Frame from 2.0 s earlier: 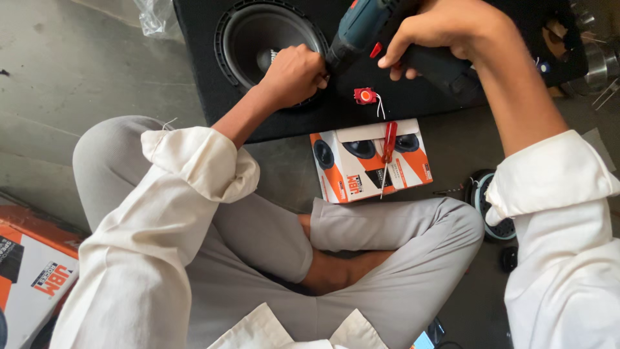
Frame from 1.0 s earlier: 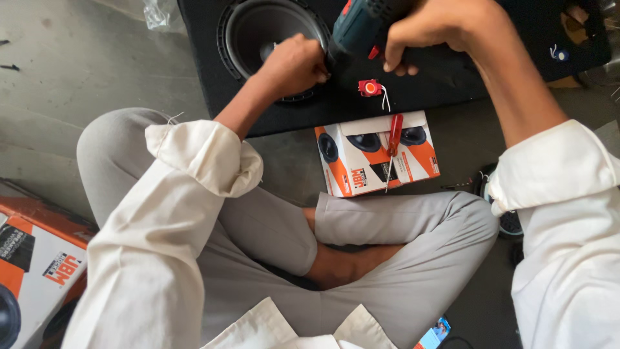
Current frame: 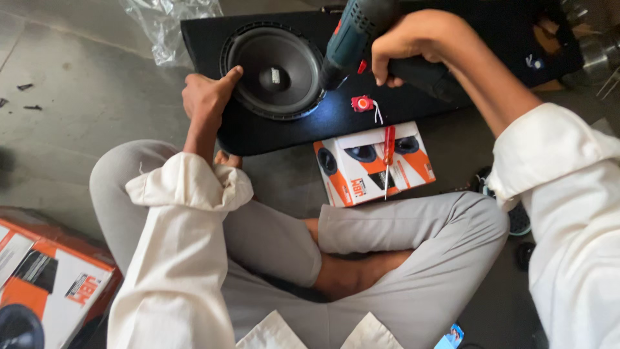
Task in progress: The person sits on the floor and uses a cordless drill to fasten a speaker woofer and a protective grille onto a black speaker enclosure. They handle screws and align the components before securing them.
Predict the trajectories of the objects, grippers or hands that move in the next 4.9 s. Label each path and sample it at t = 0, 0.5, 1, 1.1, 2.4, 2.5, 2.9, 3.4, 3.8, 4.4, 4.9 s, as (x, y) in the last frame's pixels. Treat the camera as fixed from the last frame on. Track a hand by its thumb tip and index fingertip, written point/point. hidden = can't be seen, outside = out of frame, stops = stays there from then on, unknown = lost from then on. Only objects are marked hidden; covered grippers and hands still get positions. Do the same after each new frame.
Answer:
teal cordless drill: (362, 37) (364, 46) (370, 63) (377, 65) outside outside (304, 18) (294, 34) (285, 22) outside outside
left hand: (240, 70)/(207, 87) (240, 70)/(208, 86) (207, 53)/(189, 70) (190, 47)/(181, 57) outside/(233, 3) outside/(233, 2) (226, 12)/(236, 19) (258, 67)/(251, 41) (237, 50)/(242, 40) (188, 41)/(187, 76) (214, 51)/(191, 86)
right hand: (381, 84)/(391, 84) (382, 90)/(388, 89) (386, 103)/(371, 90) (390, 104)/(379, 90) (298, 43)/(293, 25) (296, 44)/(292, 27) (291, 60)/(291, 46) (289, 71)/(287, 47) (286, 65)/(279, 45) (266, 20)/(282, 25) (271, 15)/(286, 13)

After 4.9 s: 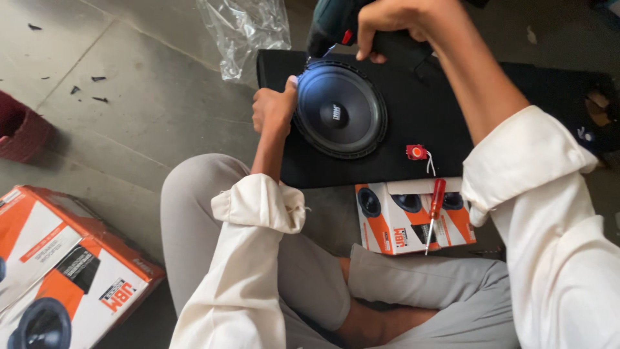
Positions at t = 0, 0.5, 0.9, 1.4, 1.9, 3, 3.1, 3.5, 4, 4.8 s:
teal cordless drill: (344, 19) (343, 23) (353, 19) (343, 14) (348, 17) (334, 17) (331, 14) (354, 13) (346, 11) (346, 21)
left hand: (294, 78)/(261, 104) (294, 79)/(262, 104) (291, 74)/(247, 66) (296, 58)/(302, 52) (294, 58)/(299, 52) (290, 67)/(254, 92) (293, 67)/(250, 92) (293, 69)/(276, 47) (299, 58)/(305, 48) (304, 56)/(306, 49)
right hand: (364, 62)/(379, 63) (365, 62)/(382, 63) (362, 72)/(368, 77) (351, 50)/(357, 53) (360, 46)/(367, 50) (355, 55)/(360, 56) (356, 49)/(359, 49) (360, 62)/(369, 68) (355, 44)/(361, 48) (364, 47)/(371, 50)

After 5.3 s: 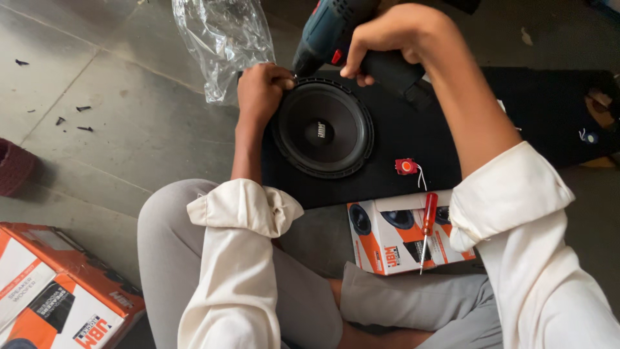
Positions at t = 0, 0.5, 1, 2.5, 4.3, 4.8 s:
teal cordless drill: (341, 29) (329, 36) (321, 42) (316, 42) (359, 272) (359, 272)
left hand: (289, 84)/(291, 74) (287, 84)/(289, 73) (247, 81)/(207, 86) (282, 92)/(238, 92) unknown
right hand: (349, 75)/(354, 75) (344, 76)/(351, 77) (343, 77)/(352, 79) (339, 77)/(345, 78) (540, 269)/(553, 281) (539, 295)/(542, 310)

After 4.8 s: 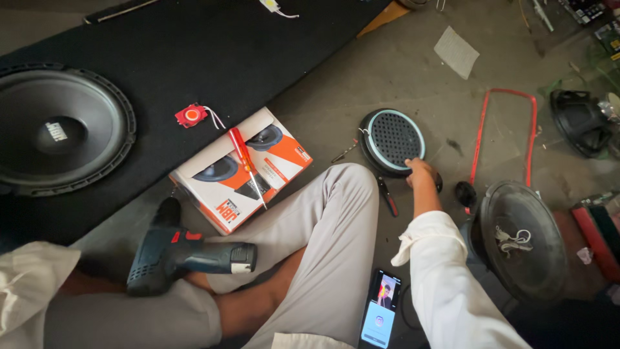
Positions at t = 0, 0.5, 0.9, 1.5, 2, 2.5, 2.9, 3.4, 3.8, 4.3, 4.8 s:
black speaker grille with teal ring: (393, 141) (398, 60) (177, 66) (62, 36) outside (67, 96) (84, 127) (81, 127) (82, 125) (80, 126) (74, 123)
right hand: (406, 158)/(413, 168) (438, 67)/(456, 53) (244, 3)/outside (105, 167)/(70, 117) (123, 81)/(89, 93) (169, 79)/(173, 102) (170, 115)/(170, 95) (155, 103)/(159, 102) (155, 102)/(158, 100) (155, 102)/(161, 102) (172, 109)/(159, 102)

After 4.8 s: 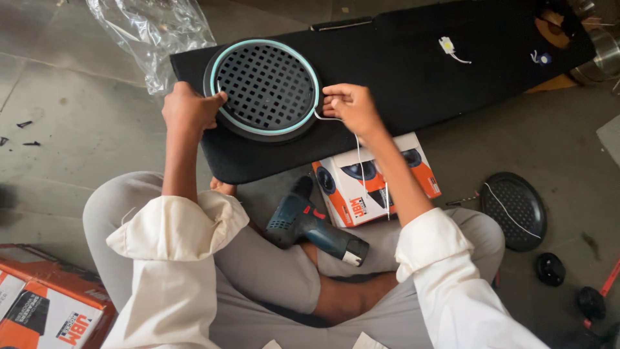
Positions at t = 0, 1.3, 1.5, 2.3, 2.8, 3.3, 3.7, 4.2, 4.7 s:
teal cordless drill: (305, 223) (305, 223) (305, 223) (295, 220) (297, 224) (297, 223) (302, 216) (392, 183) (401, 186)
left hand: (225, 96)/(204, 110) (223, 103)/(200, 111) (223, 100)/(200, 109) (226, 100)/(209, 111) (229, 101)/(201, 103) outside (21, 122)/(24, 119) (266, 102)/(270, 100) (298, 179)/(297, 190)
right hand: (330, 98)/(321, 90) (404, 126)/(403, 108) (335, 194)/(345, 176) (308, 241)/(297, 193) (310, 244)/(300, 197) (308, 246)/(296, 196) (315, 234)/(303, 182) (375, 206)/(358, 191) (389, 201)/(365, 196)

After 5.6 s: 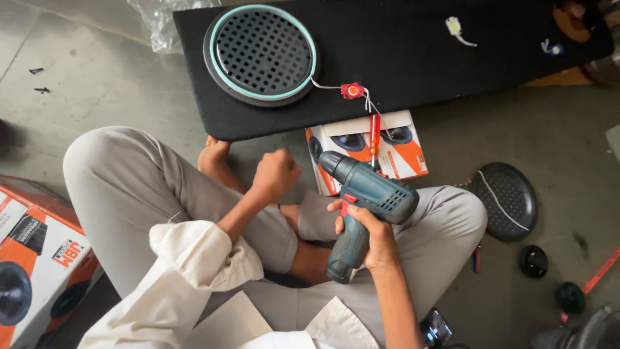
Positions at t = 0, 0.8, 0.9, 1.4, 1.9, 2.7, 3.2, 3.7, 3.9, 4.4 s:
teal cordless drill: (368, 196) (365, 210) (358, 214) (328, 225) (324, 226) (321, 231) (322, 230) (321, 231) (320, 231) (315, 235)
silver drill bit: hidden (308, 133) (309, 135) hidden hidden hidden hidden hidden hidden (303, 152)
left hand: (295, 163)/(290, 165) (304, 129)/(307, 119) (312, 128)/(325, 118) (299, 128)/(310, 150) (296, 127)/(305, 151) (299, 130)/(307, 154) (305, 134)/(309, 157) (305, 135)/(310, 159) (304, 134)/(309, 158) (333, 181)/(325, 143)
right hand: (351, 208)/(342, 199) (339, 224)/(336, 209) (329, 226)/(333, 209) (322, 229)/(329, 205) (318, 227)/(328, 202) (307, 227)/(337, 204) (312, 229)/(339, 213) (312, 225)/(339, 210) (310, 226)/(339, 212) (315, 223)/(333, 210)

